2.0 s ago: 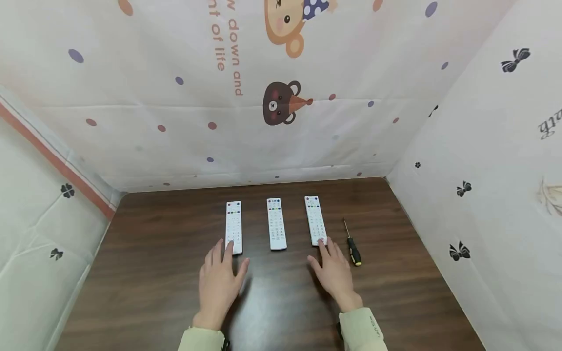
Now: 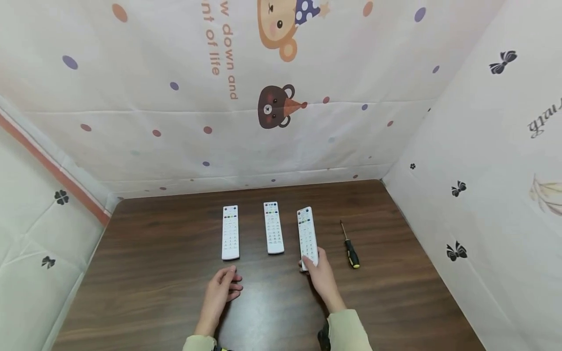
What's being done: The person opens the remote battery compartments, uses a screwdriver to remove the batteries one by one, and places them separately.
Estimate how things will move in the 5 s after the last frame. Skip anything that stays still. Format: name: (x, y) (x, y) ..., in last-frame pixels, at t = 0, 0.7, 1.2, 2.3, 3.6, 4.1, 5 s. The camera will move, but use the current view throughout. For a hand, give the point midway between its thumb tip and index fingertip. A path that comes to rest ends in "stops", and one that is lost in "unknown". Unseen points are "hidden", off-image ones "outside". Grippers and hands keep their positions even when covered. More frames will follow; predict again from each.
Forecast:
white remote control: (307, 238) (240, 263) (219, 272) (230, 283) stops
white battery cover: hidden hidden hidden hidden (291, 271) (304, 272) (305, 271)
left hand: (234, 271) (235, 272) (232, 273) (238, 282) stops
right hand: (309, 254) (251, 277) (230, 286) (235, 295) (295, 264) (308, 266) (330, 253)

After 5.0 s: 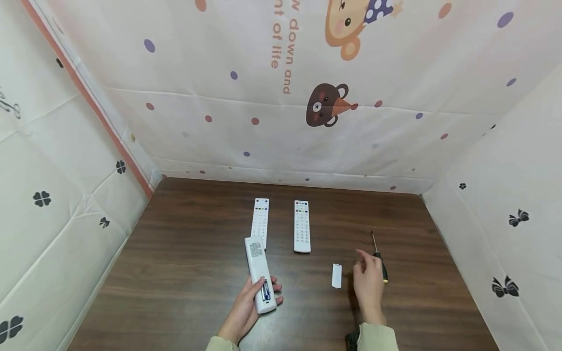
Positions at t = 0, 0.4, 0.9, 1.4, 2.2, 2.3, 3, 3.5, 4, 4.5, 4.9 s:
white remote control: (260, 275) (260, 275) (260, 275) (260, 274) (248, 259) (242, 251) (229, 234) (236, 234) (226, 238) (224, 245) (226, 246)
black and yellow screwdriver: (378, 256) (376, 256) (377, 256) (376, 260) (327, 256) (321, 258) (287, 275) (285, 275) stops
blue battery: (267, 292) (267, 291) (267, 291) (267, 290) (257, 278) (251, 269) (242, 251) (246, 251) (239, 252) (234, 253) (237, 259)
blue battery: (263, 292) (263, 293) (263, 293) (264, 292) (253, 280) (248, 271) (238, 252) (243, 253) (236, 254) (230, 254) (233, 260)
left hand: (265, 276) (265, 276) (264, 276) (265, 277) (256, 265) (249, 257) (243, 244) (248, 243) (239, 244) (234, 246) (234, 246)
right hand: (362, 260) (378, 250) (382, 255) (381, 264) (328, 258) (321, 258) (289, 279) (286, 279) (279, 278) (276, 280) (280, 277)

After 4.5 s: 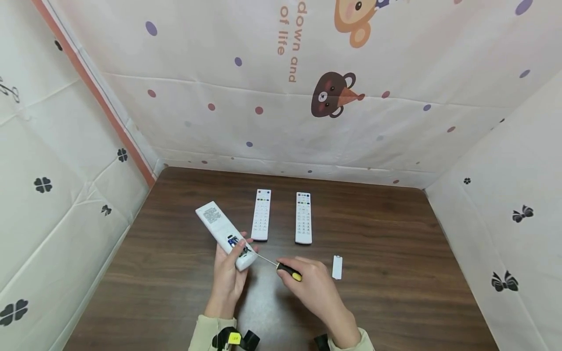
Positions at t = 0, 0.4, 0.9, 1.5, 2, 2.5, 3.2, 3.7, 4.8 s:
white remote control: (226, 235) (227, 235) (246, 242) (249, 246) (253, 250) (254, 252) (249, 247) (250, 248) (254, 254)
blue battery: (236, 243) (239, 249) (251, 259) (253, 264) (253, 271) (254, 272) (252, 267) (254, 267) (253, 278)
blue battery: (232, 244) (235, 250) (245, 260) (247, 266) (248, 272) (248, 273) (246, 267) (249, 269) (248, 278)
left hand: (236, 236) (236, 236) (245, 241) (252, 246) (257, 252) (257, 252) (248, 246) (252, 248) (257, 255)

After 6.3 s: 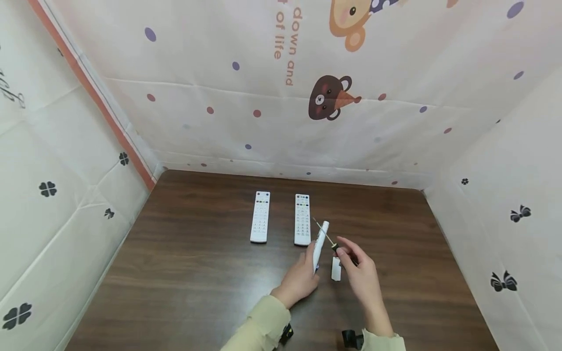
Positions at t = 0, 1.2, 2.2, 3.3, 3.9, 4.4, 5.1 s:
white remote control: (320, 247) (331, 242) (323, 245) (320, 258) (319, 258) stops
black and yellow screwdriver: (335, 246) (340, 244) (343, 250) (349, 251) (353, 260) (353, 270) (351, 271)
left hand: (317, 260) (337, 248) (323, 248) (316, 254) (316, 260) (319, 264) (313, 253)
right hand: (342, 246) (349, 246) (352, 251) (356, 251) (359, 262) (359, 270) (360, 268)

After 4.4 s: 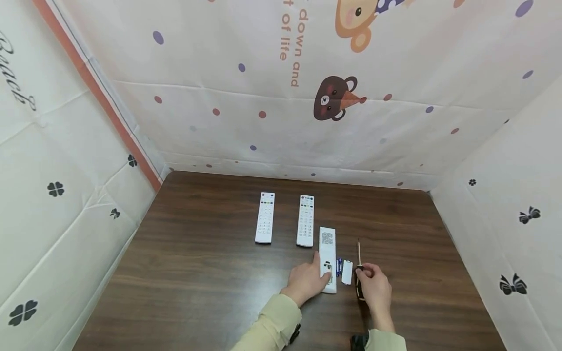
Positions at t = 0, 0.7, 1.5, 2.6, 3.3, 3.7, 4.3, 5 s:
white remote control: (306, 220) (306, 220) (306, 220) (290, 232) (284, 253) (291, 256) (287, 263) (285, 264)
left hand: (325, 264) (319, 254) (314, 235) (290, 242) (286, 255) (292, 256) (287, 261) (285, 264)
right hand: (365, 270) (366, 269) (372, 275) (367, 267) (367, 261) (331, 264) (294, 275) (290, 281)

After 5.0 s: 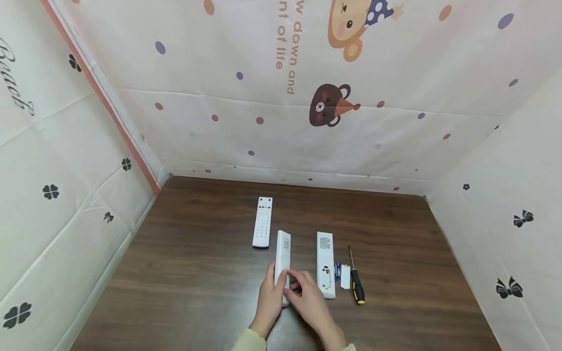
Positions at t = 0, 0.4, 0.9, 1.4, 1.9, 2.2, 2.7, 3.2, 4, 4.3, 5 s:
white battery cover: hidden hidden hidden hidden (290, 283) (290, 285) (303, 263) (300, 250) stops
right hand: (287, 284) (287, 283) (288, 282) (289, 283) (290, 283) (291, 280) (306, 258) (301, 247) (301, 245) (316, 243) (369, 266)

